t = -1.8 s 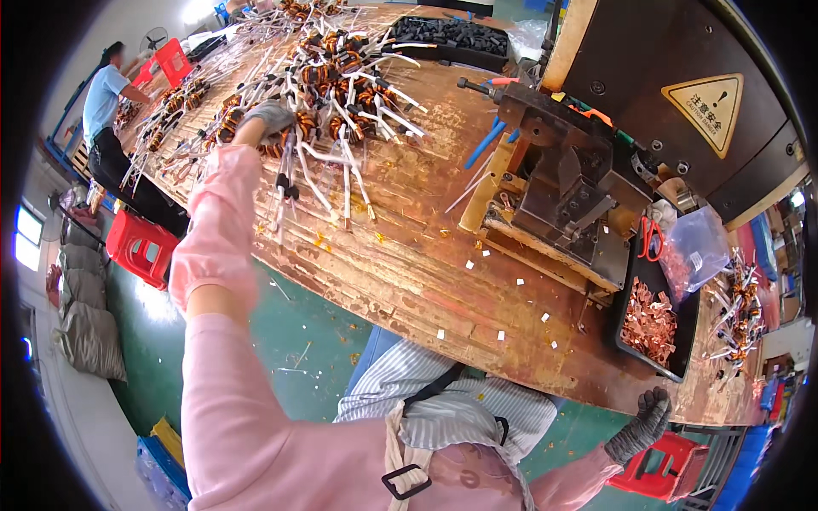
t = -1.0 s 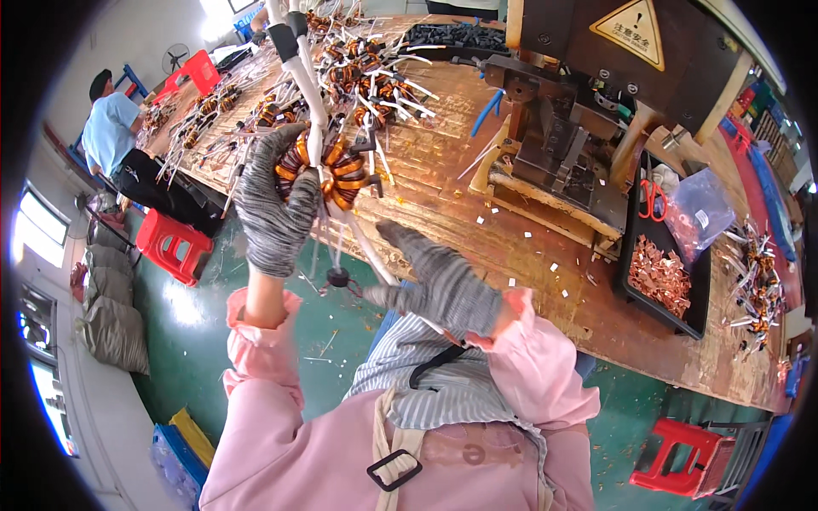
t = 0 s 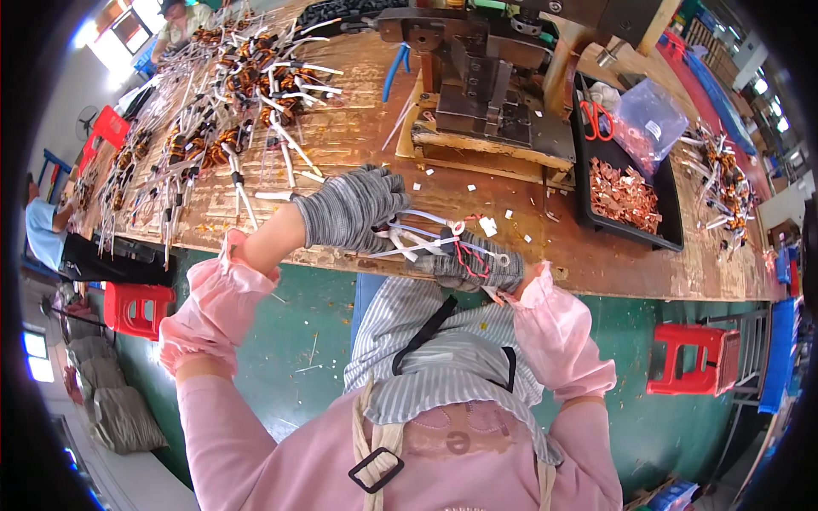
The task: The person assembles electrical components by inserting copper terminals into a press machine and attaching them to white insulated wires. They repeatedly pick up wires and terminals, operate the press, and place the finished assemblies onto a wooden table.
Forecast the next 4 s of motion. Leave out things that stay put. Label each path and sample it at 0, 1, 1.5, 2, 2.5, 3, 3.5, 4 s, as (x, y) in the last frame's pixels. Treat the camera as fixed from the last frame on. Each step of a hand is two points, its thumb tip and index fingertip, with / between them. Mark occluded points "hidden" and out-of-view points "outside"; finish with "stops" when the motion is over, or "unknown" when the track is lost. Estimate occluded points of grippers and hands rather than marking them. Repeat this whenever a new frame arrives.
copper coil with white wires: (381, 222) (342, 207) (343, 202) (351, 201) (359, 192) (357, 195) (359, 197) (346, 197)
copper ring terminal: hidden hidden hidden hidden hidden hidden (556, 229) (489, 222)
left hand: (381, 240)/(393, 211) (388, 229)/(406, 212) (384, 244)/(405, 235) (390, 231)/(399, 218) (396, 226)/(403, 219) (401, 231)/(400, 217) (397, 228)/(415, 202) (379, 224)/(414, 204)
right hand: (449, 240)/(424, 248) (449, 248)/(442, 224) (469, 241)/(468, 225) (483, 245)/(491, 237) (595, 159)/(602, 150) (634, 129)/(630, 138) (548, 233)/(550, 220) (504, 224)/(498, 216)

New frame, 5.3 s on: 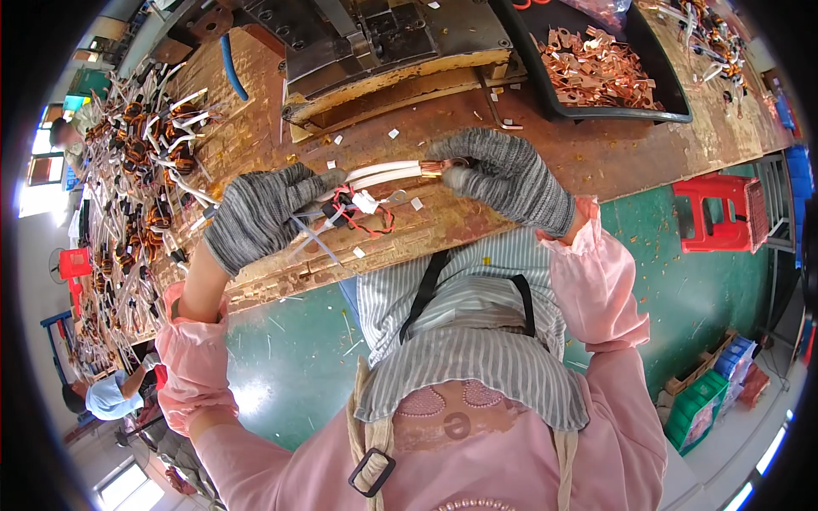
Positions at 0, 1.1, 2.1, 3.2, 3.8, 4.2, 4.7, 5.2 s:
copper coil with white wires: (262, 211) (254, 237) (182, 182) (178, 145) (178, 143) (176, 155) (184, 184) (196, 201)
copper ring terminal: (437, 167) (444, 176) (387, 84) (366, 32) (366, 37) (369, 45) (396, 131) hidden
left hand: (322, 222)/(336, 173) (290, 237)/(315, 193) (215, 176)/(247, 124) (204, 141)/(229, 97) (202, 144)/(227, 96) (201, 147)/(227, 104) (196, 198)/(234, 151) (286, 244)/(323, 193)
right hand: (448, 175)/(436, 157) (459, 177)/(446, 163) (419, 67)/(409, 57) (382, 14)/(375, 13) outside (522, 49)/(505, 47) (417, 135)/(409, 115) (457, 221)/(447, 175)

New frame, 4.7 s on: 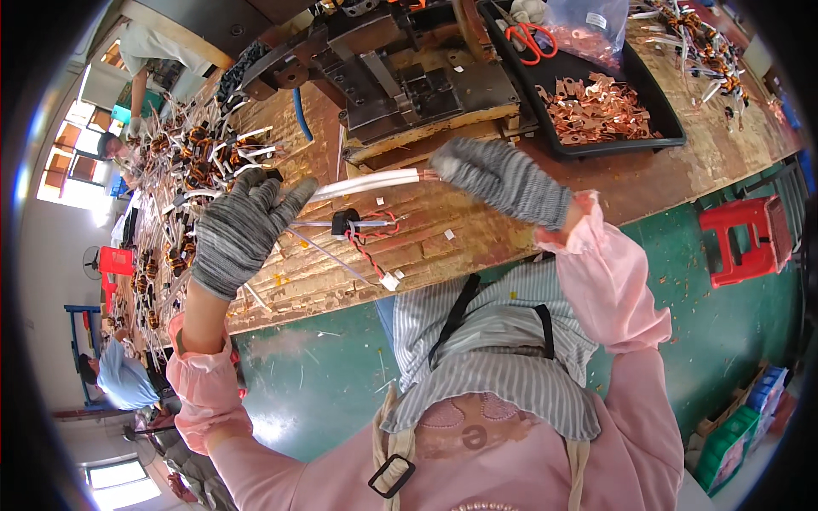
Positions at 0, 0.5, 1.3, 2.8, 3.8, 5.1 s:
copper coil with white wires: (259, 198) (272, 210) (748, 245) hidden hidden hidden
copper coil with white wires: hidden hidden hidden hidden (154, 306) (123, 321)
left hand: (268, 211)/(304, 179) (342, 250)/(373, 214) (354, 272)/(371, 247) (309, 259)/(303, 249) (154, 282)/(156, 293) (118, 321)/(97, 318)
right hand: (445, 174)/(440, 161) (476, 241)/(469, 207) (697, 257)/(691, 261) (705, 161)/(699, 148) (504, 222)/(504, 216) (421, 244)/(420, 230)

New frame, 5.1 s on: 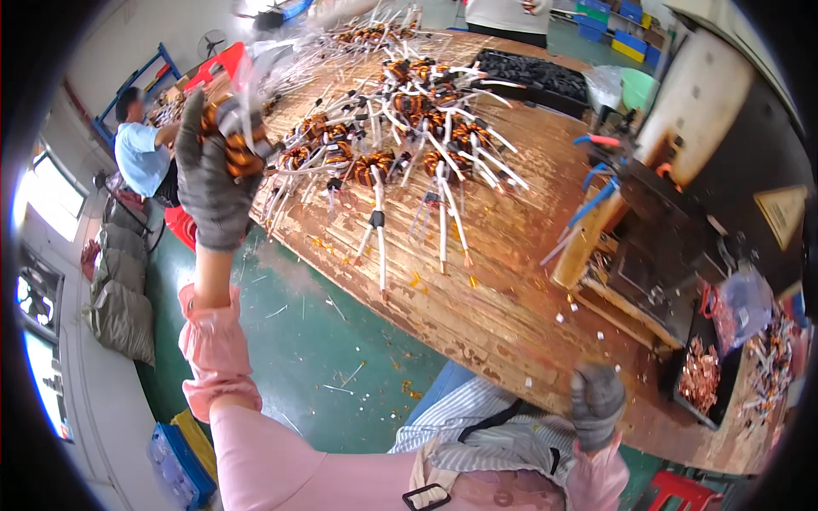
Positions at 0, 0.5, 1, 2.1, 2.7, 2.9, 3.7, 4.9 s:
copper coil with white wires: (236, 141) (461, 348) (494, 398) (488, 290) (497, 291) (498, 293) (501, 290) (507, 291)
left hand: (231, 133)/(211, 98) (428, 340)/(449, 298) (488, 408)/(554, 393) (527, 357)/(553, 342) (528, 345)/(533, 325) (530, 350)/(539, 328) (534, 343)/(551, 322) (545, 348)/(562, 319)
right hand: (573, 380)/(580, 371) (547, 409)/(576, 376) (577, 464)/(567, 449) (551, 375)/(550, 355) (564, 369)/(563, 361) (564, 379)/(569, 375) (698, 338)/(705, 332) (585, 390)/(599, 373)

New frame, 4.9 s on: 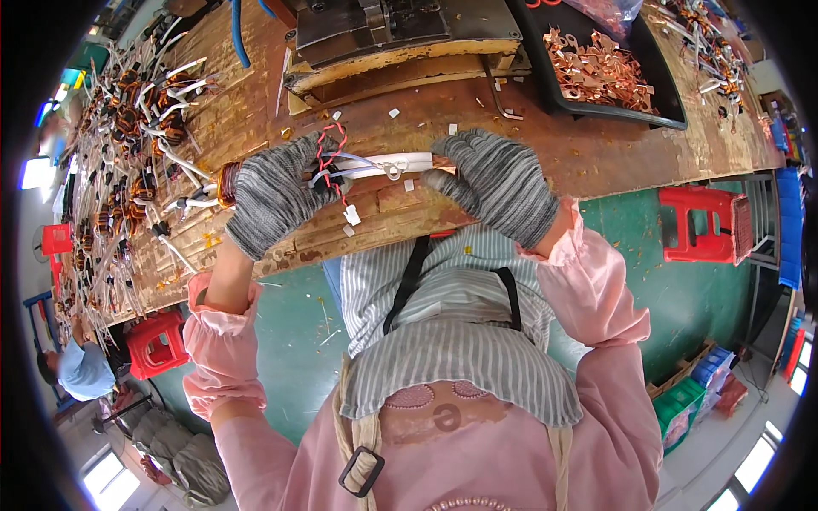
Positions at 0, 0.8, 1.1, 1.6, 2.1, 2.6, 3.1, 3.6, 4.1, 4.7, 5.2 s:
copper coil with white wires: (236, 184) (234, 187) (235, 184) (234, 184) (233, 184) (233, 185) (237, 163) (236, 171) (243, 195) (240, 204) (190, 211)
copper ring terminal: (445, 162) (495, 160) (500, 140) (452, 151) (445, 162) (450, 176) (448, 171) (440, 168) (443, 165) (443, 167) (464, 143)
left hand: (340, 184)/(332, 141) (331, 185)/(324, 163) (330, 187)/(325, 159) (326, 190)/(325, 159) (331, 192)/(329, 147) (333, 186)/(330, 152) (340, 173)/(345, 134) (337, 181)/(335, 149) (299, 196)/(295, 151) (291, 205)/(303, 165) (226, 193)/(266, 136)
right hand: (435, 185)/(441, 153) (500, 167)/(507, 140) (497, 159)/(500, 142) (477, 160)/(460, 138) (470, 175)/(448, 148) (462, 191)/(446, 160) (453, 195)/(440, 162) (453, 174)/(443, 161) (453, 168)/(445, 157) (455, 168)/(445, 160) (491, 143)/(469, 128)

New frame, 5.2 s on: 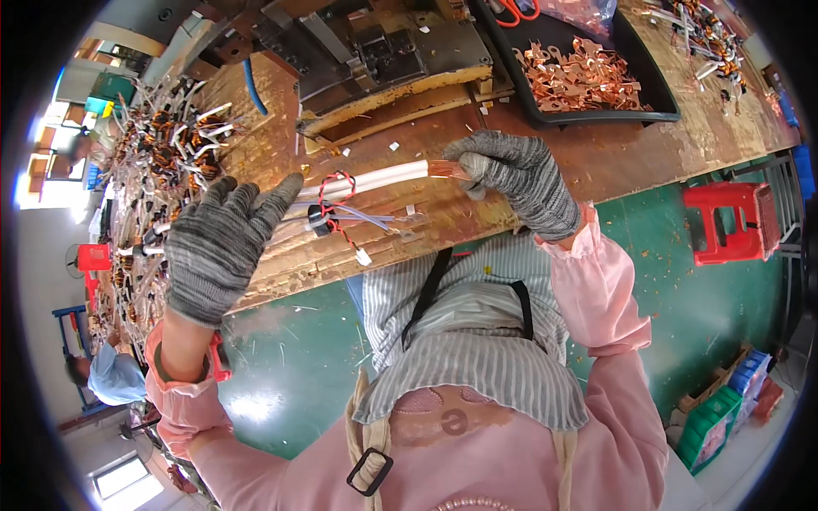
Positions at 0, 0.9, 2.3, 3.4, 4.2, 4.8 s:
copper coil with white wires: (224, 236) (206, 180) (190, 151) (188, 173) (224, 213) (736, 57)
copper ring terminal: (446, 169) (383, 93) (367, 58) (368, 83) hidden hidden
left hand: (252, 223)/(281, 176) (237, 180)/(262, 132) (225, 148)/(239, 111) (215, 170)/(234, 120) (362, 272)/(391, 228) (354, 258)/(359, 236)
right hand: (468, 166)/(450, 154) (409, 84)/(394, 72) (380, 45)/(375, 42) (485, 69)/(474, 67) (378, 287)/(379, 240) (718, 90)/(707, 104)

